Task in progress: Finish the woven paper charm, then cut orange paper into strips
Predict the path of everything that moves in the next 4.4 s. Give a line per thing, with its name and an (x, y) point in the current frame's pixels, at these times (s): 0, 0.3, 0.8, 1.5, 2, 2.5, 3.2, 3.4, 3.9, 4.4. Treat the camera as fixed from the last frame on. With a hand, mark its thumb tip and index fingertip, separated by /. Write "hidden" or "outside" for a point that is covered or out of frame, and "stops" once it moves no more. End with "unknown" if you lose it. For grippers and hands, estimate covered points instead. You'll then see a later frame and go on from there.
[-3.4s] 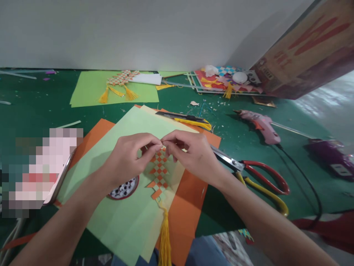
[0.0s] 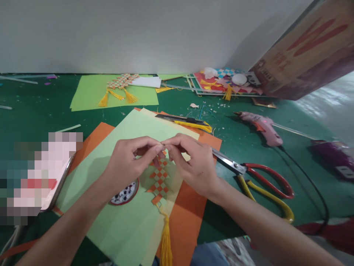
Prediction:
left hand: (162, 147)/(164, 157) (162, 147)/(163, 158) (157, 145)/(158, 148) (159, 147)/(161, 150) stops
right hand: (170, 145)/(162, 152) (170, 145)/(163, 153) (163, 143)/(163, 153) stops

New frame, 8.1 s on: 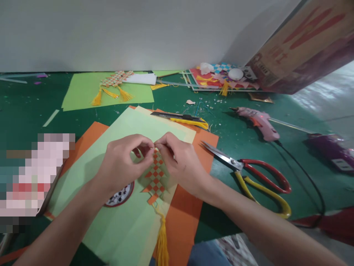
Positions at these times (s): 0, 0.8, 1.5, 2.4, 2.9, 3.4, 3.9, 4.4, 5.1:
left hand: (149, 149)/(152, 151) (148, 149)/(151, 152) (141, 141)/(141, 144) (147, 151)/(148, 153) (147, 152)/(148, 155) (147, 152)/(148, 155) (148, 151)/(148, 155) (147, 151)/(148, 155) (148, 149)/(147, 152)
right hand: (160, 146)/(159, 152) (159, 145)/(157, 151) (160, 145)/(158, 148) (163, 148)/(161, 152) (166, 151)/(159, 151) (164, 149)/(159, 150) (161, 148)/(161, 153) (159, 150)/(160, 152) (169, 146)/(154, 139)

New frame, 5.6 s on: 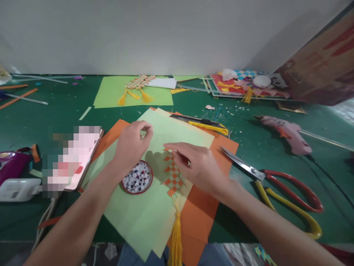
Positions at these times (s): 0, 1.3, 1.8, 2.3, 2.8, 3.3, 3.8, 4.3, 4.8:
small googly eye: hidden hidden (157, 161) (179, 143) (180, 144) (179, 146) stops
left hand: (150, 131)/(153, 132) (141, 121)/(140, 135) (147, 121)/(143, 136) (174, 144)/(175, 154) (177, 144)/(179, 155) (176, 147)/(177, 156) stops
right hand: (178, 153)/(163, 148) (150, 166)/(146, 170) (154, 160)/(160, 164) (179, 139)/(181, 145) (182, 143)/(183, 146) (181, 146)/(183, 148) stops

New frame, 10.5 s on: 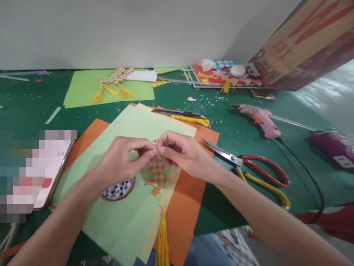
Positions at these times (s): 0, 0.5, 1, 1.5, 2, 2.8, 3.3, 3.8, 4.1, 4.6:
left hand: (155, 151)/(156, 161) (152, 151)/(156, 158) (151, 148)/(154, 154) (151, 149)/(156, 154) (148, 146)/(148, 150) (146, 149)/(148, 155) (146, 150)/(148, 154) (148, 149)/(149, 153) (133, 134)/(136, 135) (123, 125)/(122, 124)
right hand: (158, 148)/(162, 152) (157, 147)/(162, 150) (157, 145)/(160, 149) (158, 145)/(160, 149) (167, 144)/(163, 146) (164, 150)/(160, 153) (163, 151)/(159, 153) (165, 153)/(160, 158) (167, 141)/(159, 142) (159, 148)/(154, 150)

